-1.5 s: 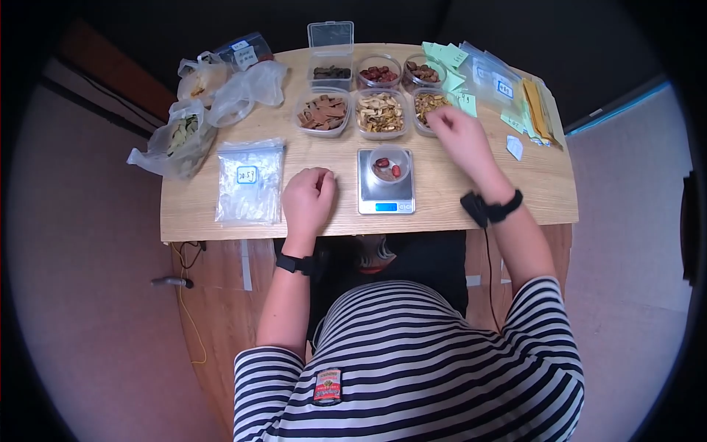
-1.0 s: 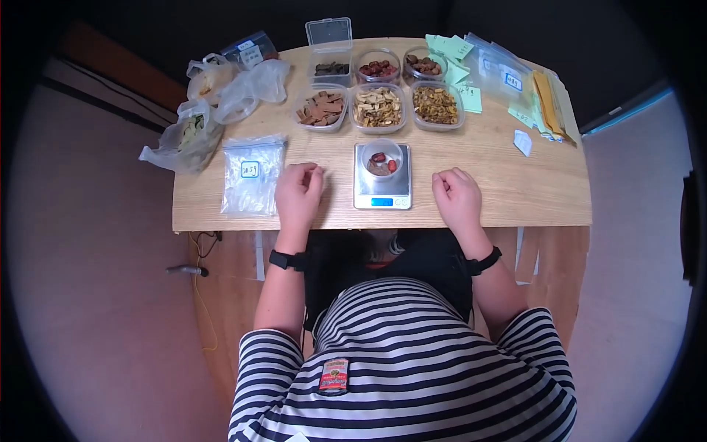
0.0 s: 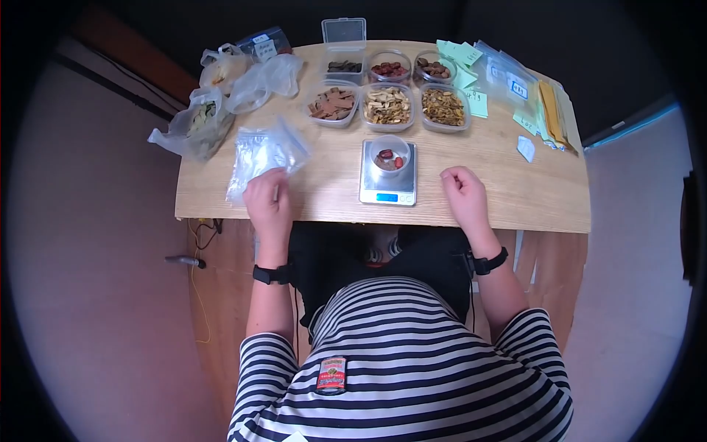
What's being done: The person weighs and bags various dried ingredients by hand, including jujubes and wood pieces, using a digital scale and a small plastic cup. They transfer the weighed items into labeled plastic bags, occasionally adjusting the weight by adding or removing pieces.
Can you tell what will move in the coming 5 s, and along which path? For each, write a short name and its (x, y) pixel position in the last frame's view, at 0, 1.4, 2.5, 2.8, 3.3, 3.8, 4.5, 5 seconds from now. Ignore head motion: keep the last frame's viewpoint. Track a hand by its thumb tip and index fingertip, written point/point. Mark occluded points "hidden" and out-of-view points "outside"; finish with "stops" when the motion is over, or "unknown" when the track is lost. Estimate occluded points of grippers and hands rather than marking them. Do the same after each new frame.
small clear plastic cup: (389, 156) (386, 170) (388, 172) (388, 160) (394, 161) stops
labeled clear zip bag: (276, 155) (298, 169) stops
red jujube: (399, 162) hidden hidden (401, 152) (410, 119) (398, 63) (393, 139) (405, 91)
dark red jujube: (386, 154) (389, 163) (382, 171) (385, 158) (391, 161) stops
left hand: (279, 180)/(278, 175) (385, 186)/(374, 144) (391, 185)/(383, 150) (395, 183)/(380, 142) (360, 186)/(347, 173) (355, 189)/(345, 198) (349, 188)/(342, 189) (339, 182)/(325, 174)
right hand: (443, 176)/(444, 179) (406, 187)/(402, 177) (396, 183)/(401, 174) (404, 159)/(412, 150) (411, 122)/(422, 119) (394, 63)/(404, 64) (394, 142)/(405, 132) (401, 98)/(414, 94)

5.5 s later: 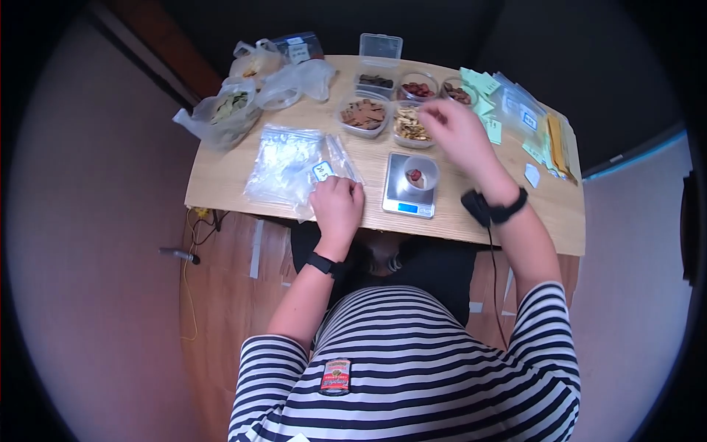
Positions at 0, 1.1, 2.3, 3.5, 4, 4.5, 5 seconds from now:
small clear plastic cup: (419, 175) (419, 175) (405, 190) (390, 166) (381, 158) (422, 166) (417, 171)
labeled clear zip bag: (325, 172) (336, 200) (370, 164) (381, 189) (372, 184) (336, 155) (341, 166)
brown bark pieces: (416, 182) (416, 182) (408, 194) hidden hidden hidden hidden
left hand: (362, 186)/(351, 189) (350, 218)/(348, 227) (377, 181)/(368, 184) (370, 171)/(377, 174) (362, 162)/(369, 171) (324, 156)/(335, 154) (329, 167)/(338, 169)
right hand: (421, 116)/(423, 112) (361, 219)/(364, 224) (401, 207)/(417, 164) (405, 188)/(390, 145) (408, 175)/(384, 140) (417, 187)/(430, 151) (420, 199)/(449, 160)

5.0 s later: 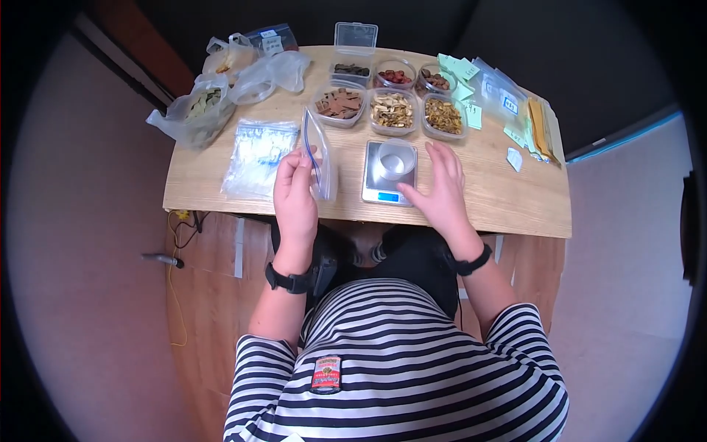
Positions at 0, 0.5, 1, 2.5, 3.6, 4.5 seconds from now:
labeled clear zip bag: (317, 157) (349, 204) (373, 237) (385, 232) (432, 215) (506, 158)
left hand: (305, 159)/(314, 160) (330, 205)/(329, 196) (347, 234)/(341, 222) (360, 229)/(353, 227) (376, 220)/(376, 208) (336, 164)/(333, 170)
right hand: (401, 187)/(429, 146) (363, 222)/(358, 197) (392, 252)/(383, 238) (408, 238)/(404, 232) (465, 209)/(455, 208) (505, 154)/(503, 152)

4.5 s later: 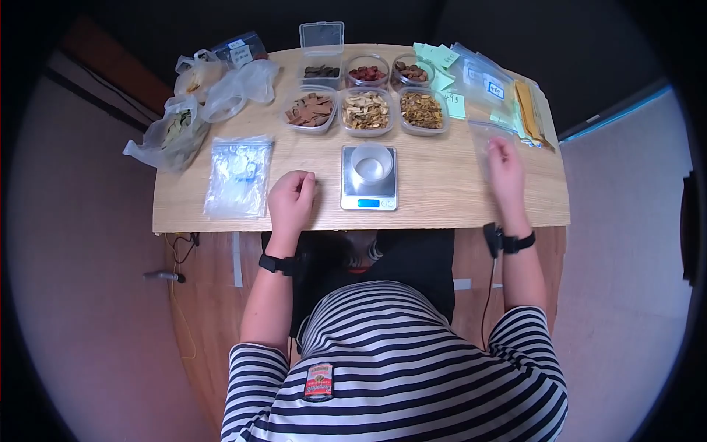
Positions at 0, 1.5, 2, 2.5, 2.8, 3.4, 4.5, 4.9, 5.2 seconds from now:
left hand: (311, 175)/(309, 180) (334, 194)/(320, 193) (334, 175)/(325, 159) (330, 175)/(328, 181) (331, 174)/(327, 179) unknown
right hand: (491, 145)/(489, 142) (419, 186)/(422, 191) (419, 186)/(421, 191) (412, 194)/(414, 197) (405, 203)/(407, 199) (390, 221)/(392, 203) (378, 231)/(380, 207) (359, 232)/(365, 205) (351, 230)/(359, 207)

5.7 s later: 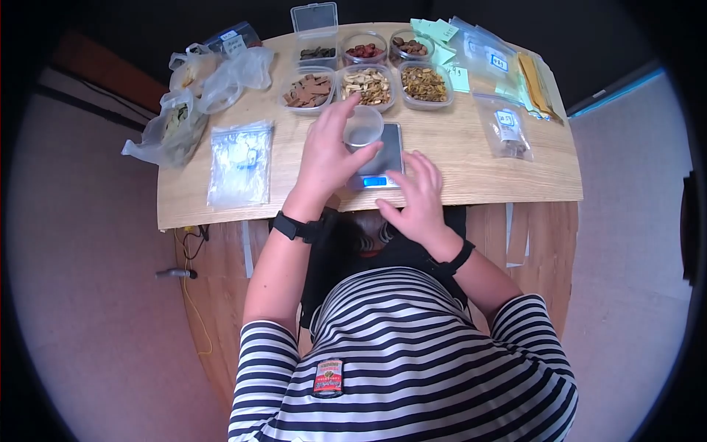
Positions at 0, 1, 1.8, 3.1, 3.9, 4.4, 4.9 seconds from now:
small clear plastic cup: (362, 127) (370, 128) (374, 137) (374, 137) (374, 139) (367, 129) (365, 128)
left hand: (377, 144)/(357, 96) (382, 147)/(364, 97) (359, 145)/(337, 109) (377, 146)/(355, 106) (382, 161)/(367, 107) (375, 149)/(358, 101) unknown
right hand: (379, 201)/(391, 173) (390, 202)/(395, 183) (419, 171)/(423, 160) (420, 171)/(419, 167) (398, 202)/(399, 179) (394, 202)/(396, 183) (396, 202)/(400, 176)

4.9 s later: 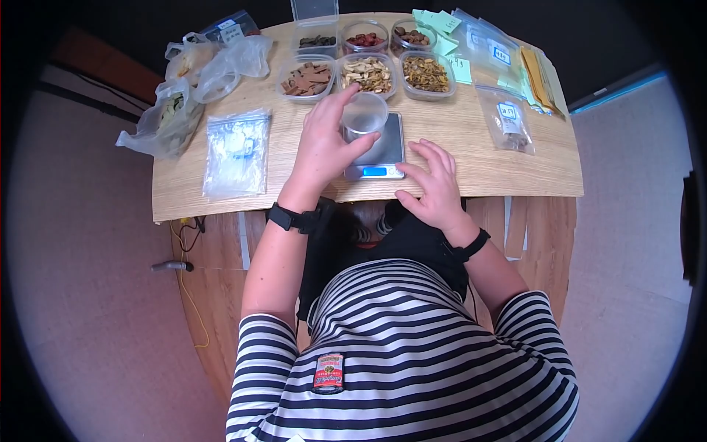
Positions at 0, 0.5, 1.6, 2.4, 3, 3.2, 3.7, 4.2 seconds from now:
right hand: (397, 192)/(400, 167) (380, 196)/(387, 163) (399, 176)/(417, 144) (382, 197)/(393, 161) (350, 209)/(359, 176) (353, 208)/(362, 176) (385, 189)/(395, 158) unknown

